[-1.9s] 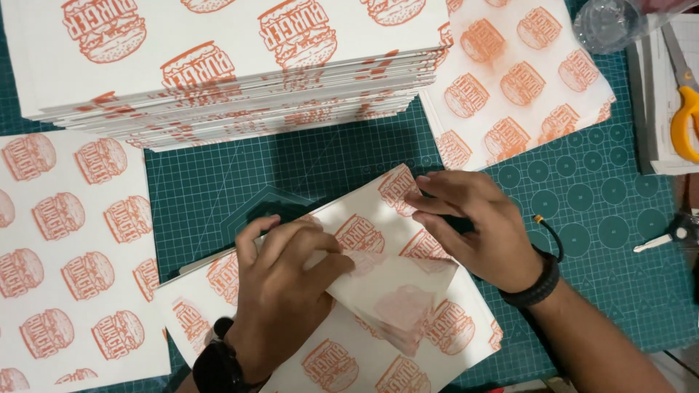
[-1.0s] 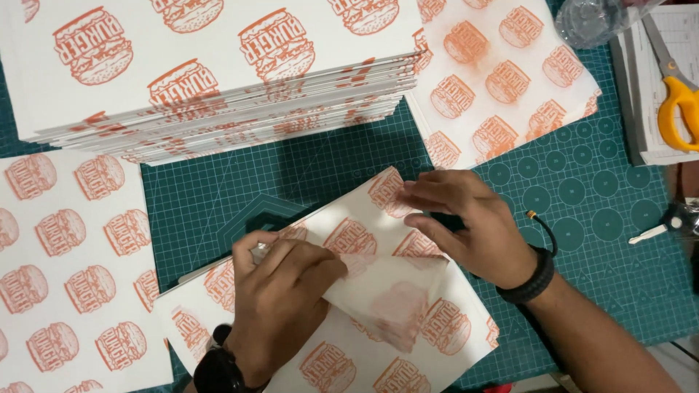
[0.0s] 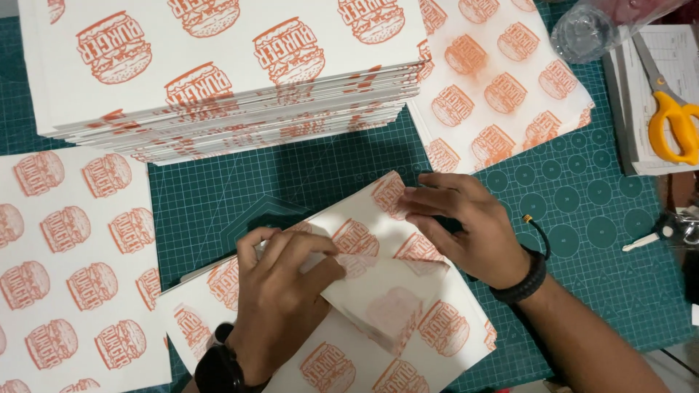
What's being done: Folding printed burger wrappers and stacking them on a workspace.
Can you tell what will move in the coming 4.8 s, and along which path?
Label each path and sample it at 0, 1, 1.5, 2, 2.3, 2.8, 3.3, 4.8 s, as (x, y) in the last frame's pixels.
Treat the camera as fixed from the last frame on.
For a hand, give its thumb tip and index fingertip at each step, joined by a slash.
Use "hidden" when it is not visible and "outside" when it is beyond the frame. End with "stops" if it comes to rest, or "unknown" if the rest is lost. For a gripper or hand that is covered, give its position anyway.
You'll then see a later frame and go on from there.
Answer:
bundle of printed burger wrappers: (360, 308) (360, 309) (355, 312) (354, 311) (354, 307) (347, 313) (323, 348) (358, 270)
left hand: (308, 271)/(337, 276) (311, 265)/(343, 272) (317, 263)/(337, 264) (314, 262)/(340, 269) (307, 259)/(337, 271) (310, 266)/(331, 267) (315, 272)/(345, 259) outside
right hand: (418, 222)/(413, 197) (414, 224)/(414, 199) (417, 228)/(419, 191) (429, 240)/(431, 211) (412, 224)/(418, 182) (419, 254)/(418, 238) (424, 296)/(412, 211) (424, 217)/(439, 210)

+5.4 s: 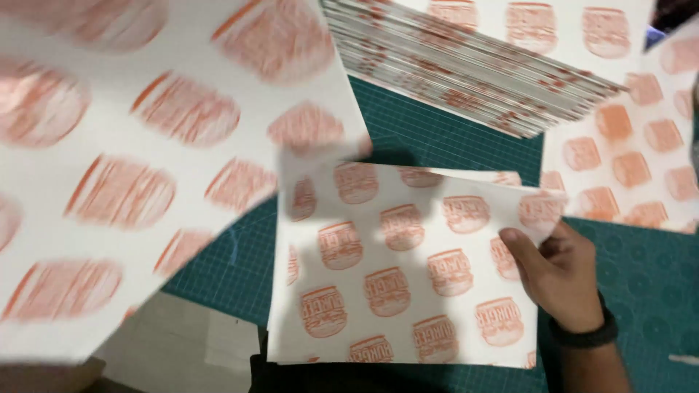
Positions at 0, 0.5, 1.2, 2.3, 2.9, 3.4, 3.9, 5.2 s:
bundle of printed burger wrappers: (410, 267) (457, 250) (414, 260) (422, 257) (447, 180) (470, 191) (454, 222) (466, 237)
single printed burger wrapper: (283, 201) (355, 289) (385, 260) (421, 263) (450, 188) (463, 193) (459, 224) (465, 240)
right hand: (509, 232)/(513, 236) (510, 233)/(502, 222) (534, 228)/(508, 217) (551, 247)/(548, 222) outside (618, 260)/(654, 189) (608, 283)/(639, 225) (586, 296)/(648, 258)

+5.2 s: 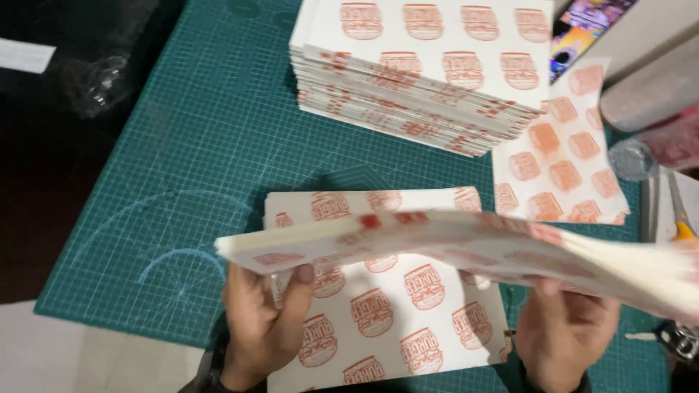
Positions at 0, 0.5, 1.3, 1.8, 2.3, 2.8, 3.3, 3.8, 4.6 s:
bundle of printed burger wrappers: (442, 242) (433, 246) outside (441, 4) (436, 3) (436, 6) (437, 17) (433, 6) (439, 0)
single printed burger wrapper: (442, 249) (433, 252) outside (441, 1) (436, 1) (436, 3) (437, 15) (433, 4) outside
left hand: (304, 268)/(288, 239) (301, 273)/(295, 244) outside outside outside (332, 49)/outside (333, 51)/(325, 35) stops
right hand: (546, 281)/(588, 243) (542, 288)/(568, 254) outside (527, 12)/(528, 2) (520, 17)/(518, 11) (520, 17)/(517, 8) (521, 15)/(512, 16) unknown

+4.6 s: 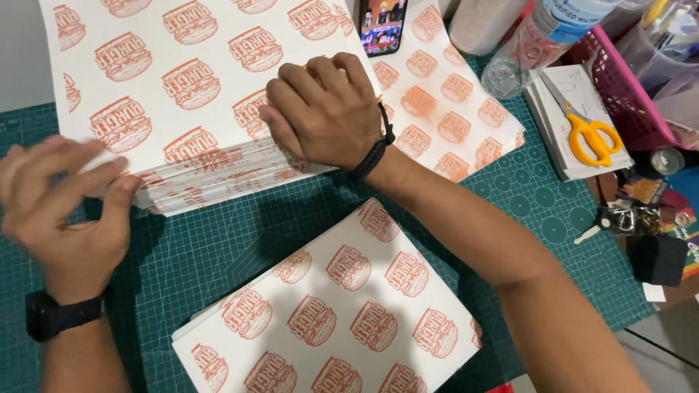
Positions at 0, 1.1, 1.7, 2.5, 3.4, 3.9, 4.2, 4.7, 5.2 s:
left hand: (135, 170)/(112, 162) (138, 170)/(126, 172) (137, 172)/(111, 159) (111, 216)/(55, 171) (347, 242)/(338, 216) (332, 236)/(336, 249) (333, 238)/(334, 252) (334, 244)/(337, 251) (338, 249)/(345, 248)
right hand: (261, 106)/(283, 95) (266, 128)/(285, 109) (275, 136)/(299, 118) (401, 212)/(397, 198) (390, 228)/(394, 206) (391, 220)/(399, 192) (390, 222)/(401, 191) (393, 236)/(396, 222) (384, 231)/(390, 216)

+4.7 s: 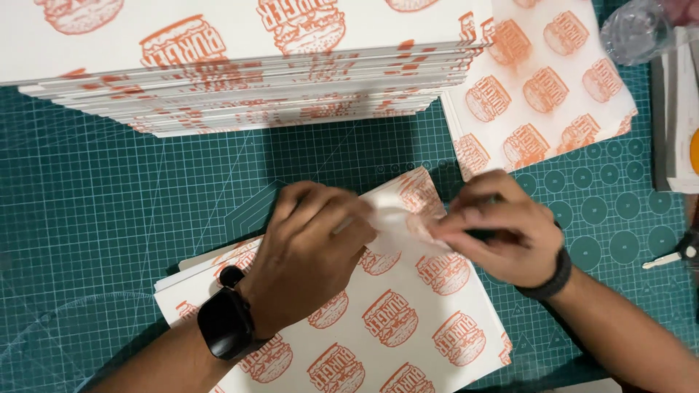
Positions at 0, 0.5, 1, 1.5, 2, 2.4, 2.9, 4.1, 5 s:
left hand: (362, 227)/(365, 239) (366, 235)/(376, 237) (368, 232)/(379, 242) (360, 228)/(382, 230) (370, 234)/(376, 241) (365, 233)/(373, 245) (371, 234)/(374, 237) (356, 230)/(367, 232) (339, 229)/(361, 241)
right hand: (439, 230)/(449, 214) (428, 220)/(445, 206) (434, 207)/(442, 188) (433, 209)/(446, 182) (435, 232)/(458, 220) (426, 208)/(438, 186) (428, 209)/(446, 178) (439, 237)/(457, 225) (438, 237)/(450, 225)

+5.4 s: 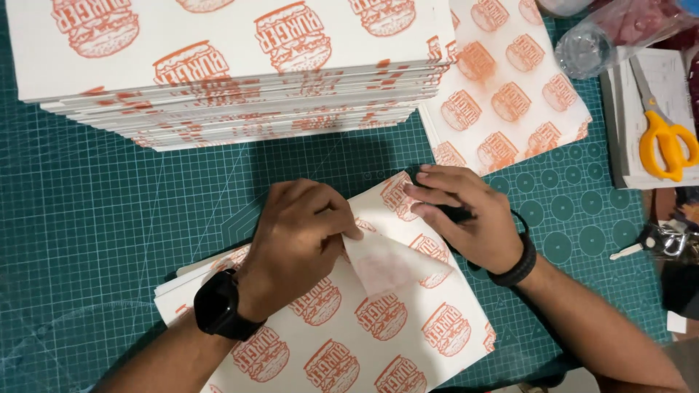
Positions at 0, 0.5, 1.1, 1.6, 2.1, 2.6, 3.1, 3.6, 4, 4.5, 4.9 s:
bundle of printed burger wrappers: (339, 301) (347, 298) (343, 299) (342, 299) (343, 297) (345, 296) (343, 297) (345, 296) (347, 294) stops
left hand: (335, 225)/(352, 239) (331, 228)/(355, 235) (335, 222)/(350, 230) (335, 226)/(357, 237) (341, 222)/(356, 237) (340, 220)/(355, 237) (339, 219)/(355, 236) (340, 222)/(354, 239) (336, 225)/(352, 231) (335, 222)/(356, 223) (339, 226)/(356, 239)
right hand: (420, 209)/(422, 179) (421, 225)/(434, 210) (428, 253)/(438, 231) (417, 225)/(422, 213) (417, 222)/(427, 199) (418, 222)/(427, 200) (418, 219)/(427, 196) (418, 214)/(426, 189) (429, 212)/(438, 181) (434, 212)/(440, 183) (421, 218)/(427, 201)

